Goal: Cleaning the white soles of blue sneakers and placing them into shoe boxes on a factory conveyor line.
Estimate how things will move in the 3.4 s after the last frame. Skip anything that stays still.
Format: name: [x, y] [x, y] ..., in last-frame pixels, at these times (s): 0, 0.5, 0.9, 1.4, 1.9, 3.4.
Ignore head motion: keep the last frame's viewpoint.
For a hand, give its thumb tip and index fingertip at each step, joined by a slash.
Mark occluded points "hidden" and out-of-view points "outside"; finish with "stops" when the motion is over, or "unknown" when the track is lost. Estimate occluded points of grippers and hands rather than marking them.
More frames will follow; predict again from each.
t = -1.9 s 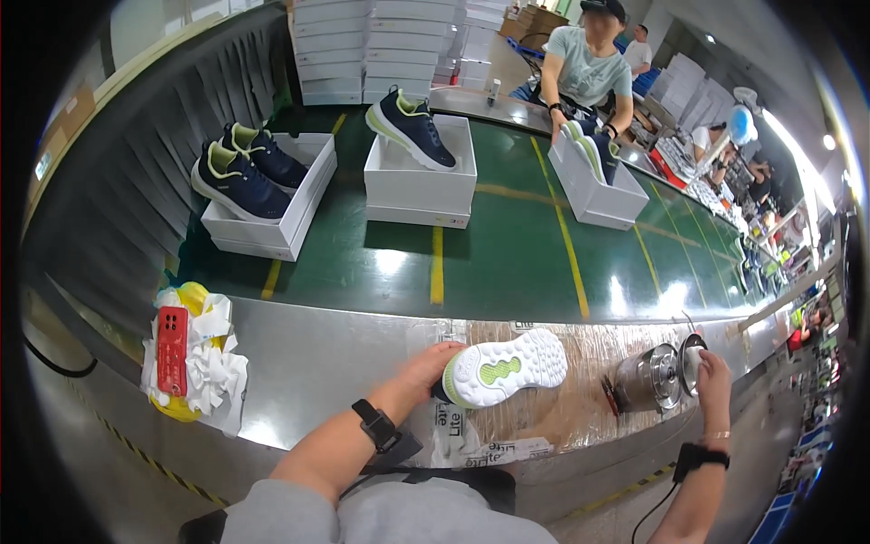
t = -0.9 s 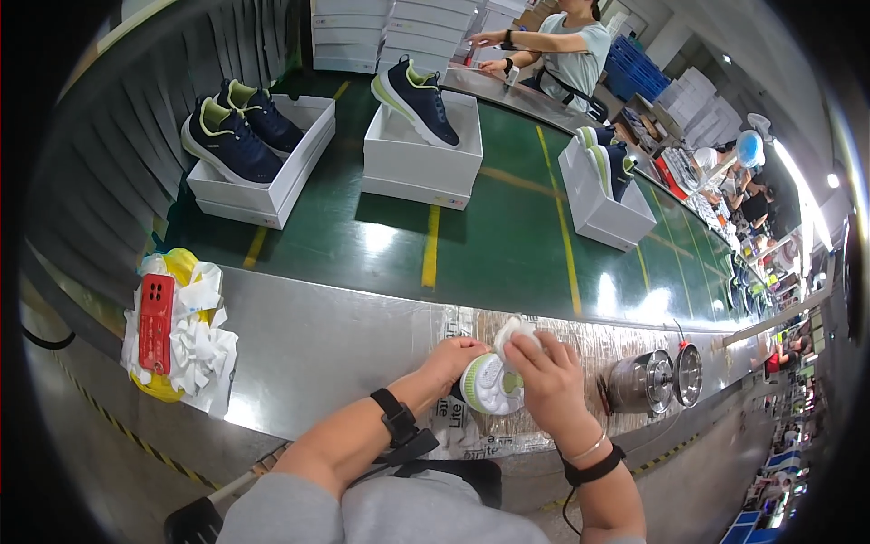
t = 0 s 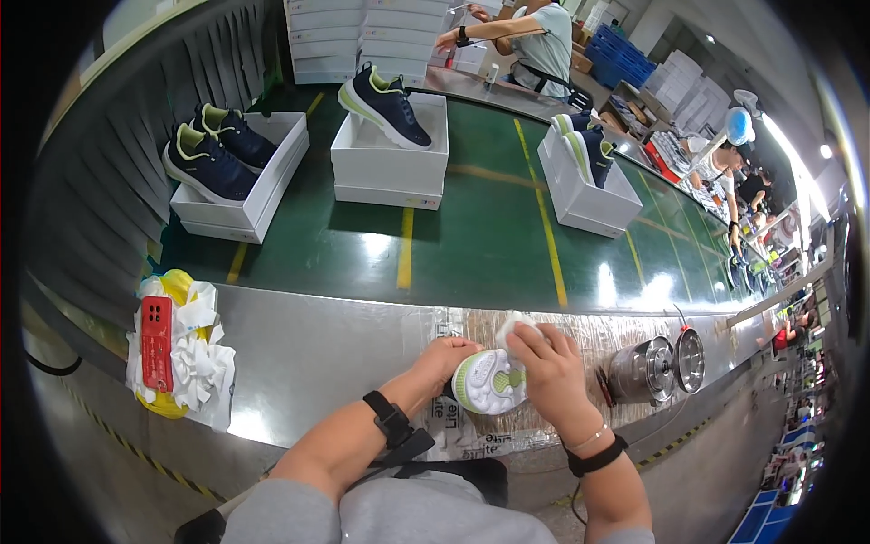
blue sneaker with white sole: [498, 378] [493, 377] [505, 378] [489, 340] [427, 288] [508, 382]
small white cleaning cloth: [515, 328] [521, 329] [516, 370] [570, 356] [566, 389] [523, 363]
left hand: [482, 345]/[483, 350] [477, 346]/[480, 350] [476, 347]/[478, 353] [456, 303]/[461, 309] [388, 250]/[392, 254] [444, 366]/[448, 358]
right hand: [523, 368]/[510, 340] [533, 368]/[522, 338] [532, 413]/[523, 387] [580, 387]/[579, 361] [574, 416]/[573, 394] [536, 392]/[532, 367]

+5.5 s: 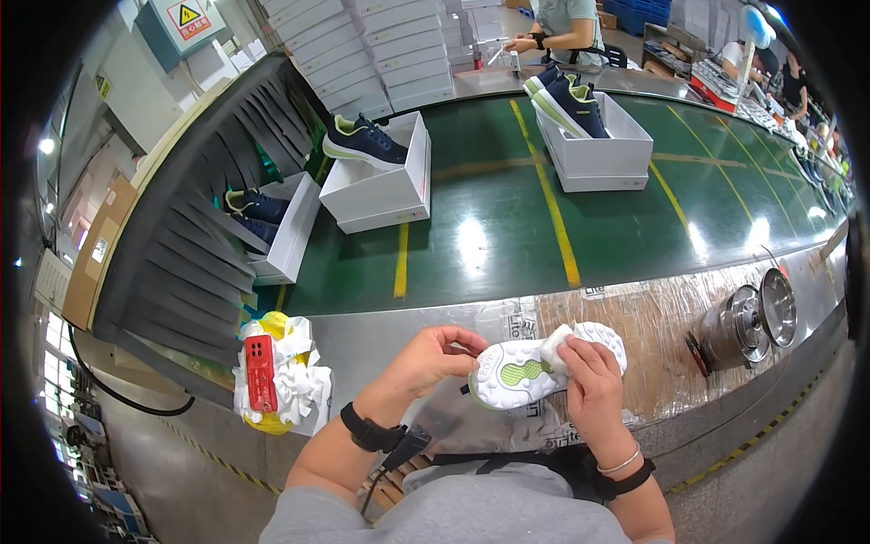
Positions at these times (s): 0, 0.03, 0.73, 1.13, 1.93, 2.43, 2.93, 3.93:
blue sneaker with white sole: [544, 366] [544, 366] [545, 366] [545, 363] [544, 368] [547, 357] [554, 360] [537, 332]
blue sneaker with white sole: [364, 143] [364, 143] [364, 143] [364, 143] [364, 143] [456, 128] [470, 150] [470, 150]
white shoe box: [378, 181] [378, 181] [378, 181] [378, 181] [356, 172] [472, 178] [476, 202] [476, 202]
white shoe box lid: [385, 219] [385, 219] [385, 219] [385, 219] [360, 211] [466, 224] [481, 270] [481, 270]
small white cleaning cloth: [556, 345] [556, 346] [561, 344] [564, 343] [577, 339] [574, 335] [574, 337] [632, 376]
left hand: [474, 368]/[484, 347] [475, 368]/[484, 347] [475, 366]/[487, 349] [460, 351]/[471, 338] [385, 205]/[380, 184] [522, 235]/[518, 215] [493, 351]/[500, 360] [500, 303]/[488, 294]

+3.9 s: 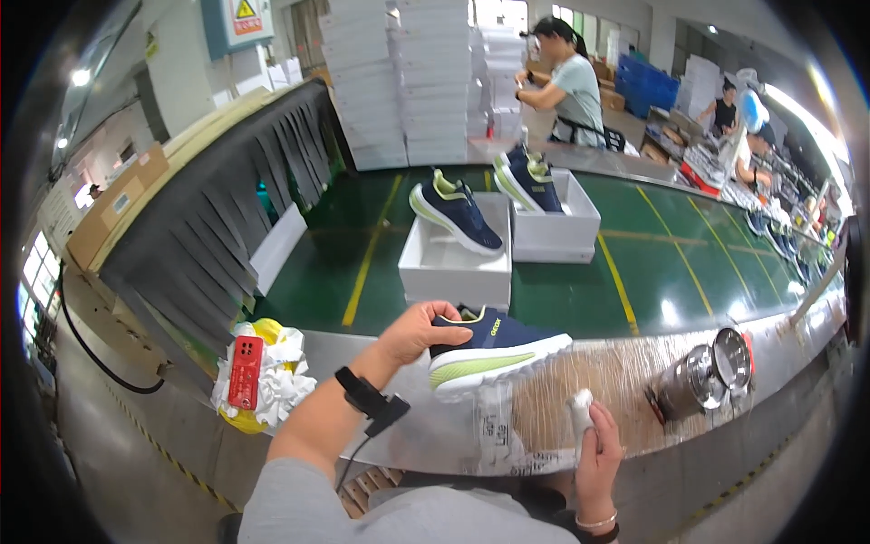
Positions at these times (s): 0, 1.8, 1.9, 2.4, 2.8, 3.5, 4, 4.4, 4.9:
blue sneaker with white sole: [495, 348] [481, 380] [481, 380] [481, 380] [481, 380] [481, 380] [481, 380] [481, 380] [482, 390]
blue sneaker with white sole: [455, 214] [545, 301] [550, 307] [562, 377] [565, 383] [560, 379] [469, 220] [465, 309] [468, 344]
small white cleaning cloth: [580, 409] [621, 362] [624, 359] [599, 312] [519, 398] [600, 377] [590, 421] [580, 411] [574, 412]
left hand: [469, 334]/[460, 327] [500, 282]/[520, 305] [506, 285]/[526, 309] [534, 347]/[546, 366] [511, 374]/[524, 395] [522, 363]/[546, 376] [433, 241]/[430, 231] [425, 330]/[425, 320] [435, 390]/[429, 378]
right hand: [592, 430]/[592, 408] [628, 396]/[629, 368] [630, 393]/[631, 365] [605, 360]/[603, 328] [528, 433]/[518, 405] [599, 419]/[595, 394] [598, 451]/[595, 432] [590, 439]/[587, 419] [588, 439]/[582, 419]

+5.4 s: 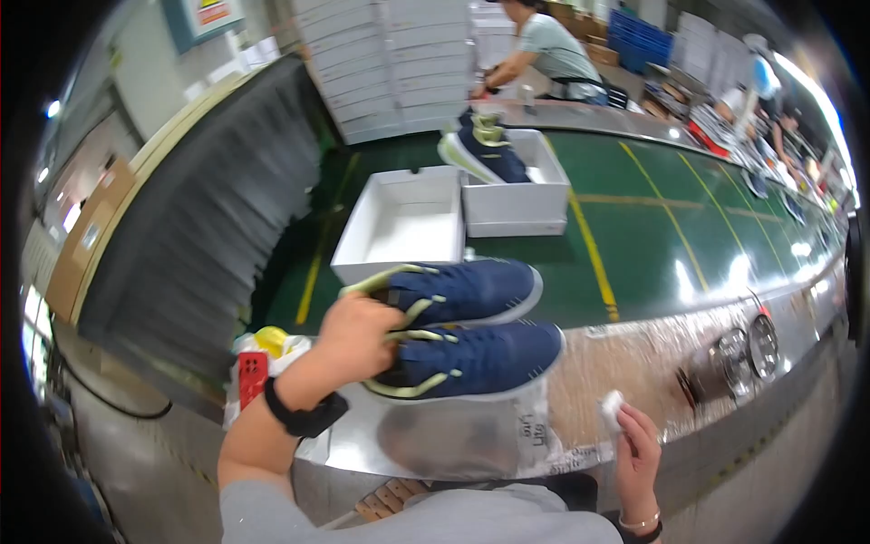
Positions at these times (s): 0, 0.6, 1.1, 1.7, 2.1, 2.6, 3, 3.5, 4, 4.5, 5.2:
blue sneaker with white sole: [469, 362] [550, 410] stops
blue sneaker with white sole: [455, 292] [552, 355] stops
white shoe box: [402, 222] [402, 222] [387, 233] [323, 223] [772, 201] [793, 285] [746, 269] [744, 260] [622, 250] [644, 256] [684, 310]
white shoe box lid: [451, 308] [451, 308] [387, 298] [358, 235] [783, 239] [794, 338] [752, 318] [734, 314] [627, 294] [643, 301] [672, 349]
small white cleaning cloth: [613, 408] [658, 422] [645, 416] [648, 411] [680, 470] [682, 495] [678, 502] [670, 501] [677, 480] [678, 496] [677, 511]
left hand: [387, 346]/[388, 338] [504, 383]/[507, 367] [410, 303]/[403, 285] [345, 229]/[323, 199] [729, 231]/[734, 179] [759, 310]/[785, 278] [699, 294]/[725, 265] [644, 309]/[676, 278] [529, 323]/[546, 286] [561, 311]/[581, 277] [582, 364]/[608, 350]
right hand: [624, 436]/[620, 416] [665, 445]/[667, 425] [654, 437]/[655, 415] [652, 441]/[656, 422] [671, 492]/[682, 477] [678, 509]/[689, 496] [674, 517]/[686, 503] [667, 514]/[679, 501] [674, 495]/[686, 480] [676, 510]/[688, 494] [674, 526]/[687, 511]

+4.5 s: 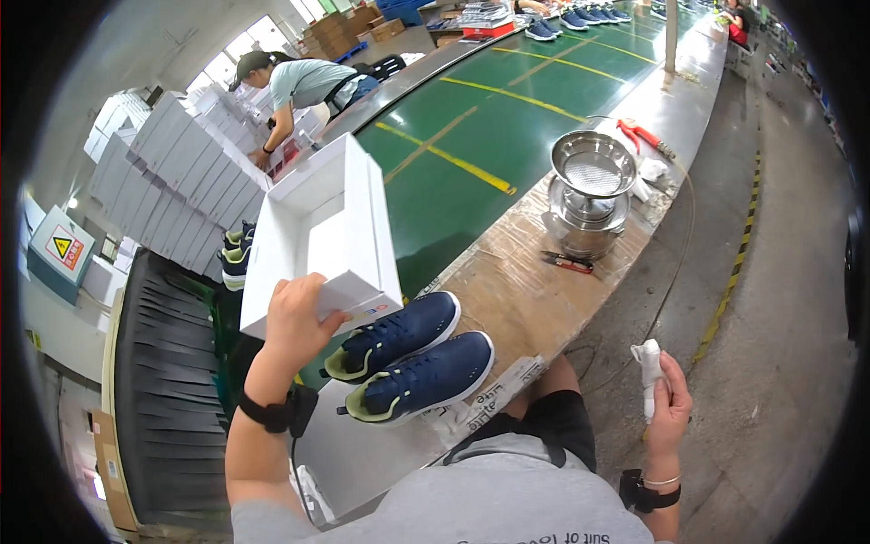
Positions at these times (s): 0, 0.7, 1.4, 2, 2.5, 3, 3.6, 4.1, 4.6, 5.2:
white shoe box: [321, 242] [368, 248] [384, 242] [402, 274] [383, 248] [293, 183] [243, 39] [768, 45] [808, 131] [775, 108]
white shoe box lid: [381, 258] [422, 281] [439, 282] [415, 333] [460, 309] [415, 227] [678, 37] hidden hidden hidden
small white cleaning cloth: [648, 367] [649, 389] [640, 391] hidden hidden hidden [773, 117] hidden hidden [846, 281]
left hand: [339, 316]/[322, 285] [394, 338]/[390, 316] [396, 325]/[386, 298] [439, 266]/[432, 237] [354, 187]/[364, 193] [225, 168]/[237, 158] [181, 50]/[154, 48] unknown
right hand: [658, 381]/[659, 359] [660, 406]/[662, 382] [652, 405]/[651, 383] [492, 333]/[453, 292] [514, 350]/[491, 304] [495, 298]/[479, 276] [764, 126]/[763, 85] unknown

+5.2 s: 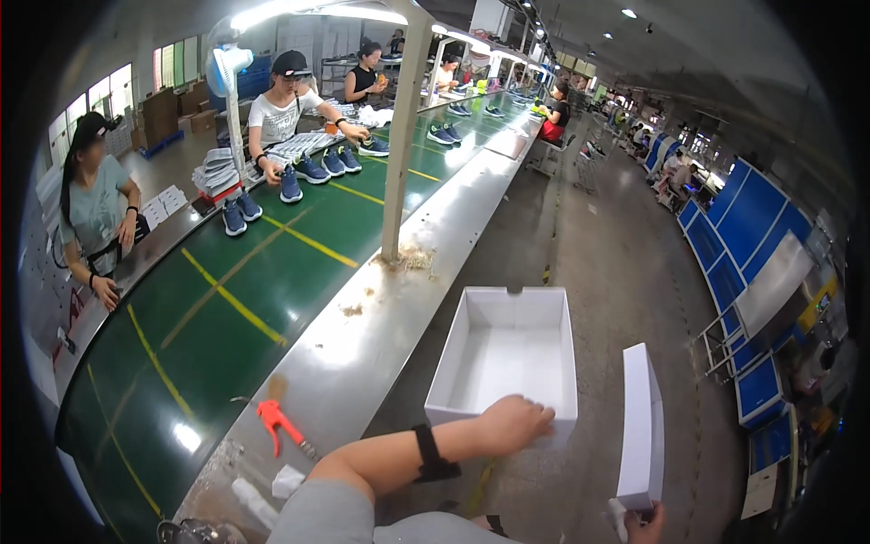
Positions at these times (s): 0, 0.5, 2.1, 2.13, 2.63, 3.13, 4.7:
white shoe box: [506, 362] [455, 216] [435, 225] stops
white shoe box lid: [640, 424] [609, 250] [458, 206] [463, 206] [453, 213] stops
small white cleaning cloth: [618, 515] [612, 341] [492, 237] [496, 243] [346, 395] [262, 435] [594, 472]
left hand: [548, 432]/[536, 422] [504, 247]/[501, 241] [503, 449]/[495, 453] [501, 461]/[493, 466] outside unknown
right hand: [629, 513]/[642, 501] [622, 337]/[628, 327] [494, 237]/[483, 223] [498, 239]/[488, 226] [350, 386]/[329, 381] [275, 426]/[256, 414] [605, 472]/[604, 459]

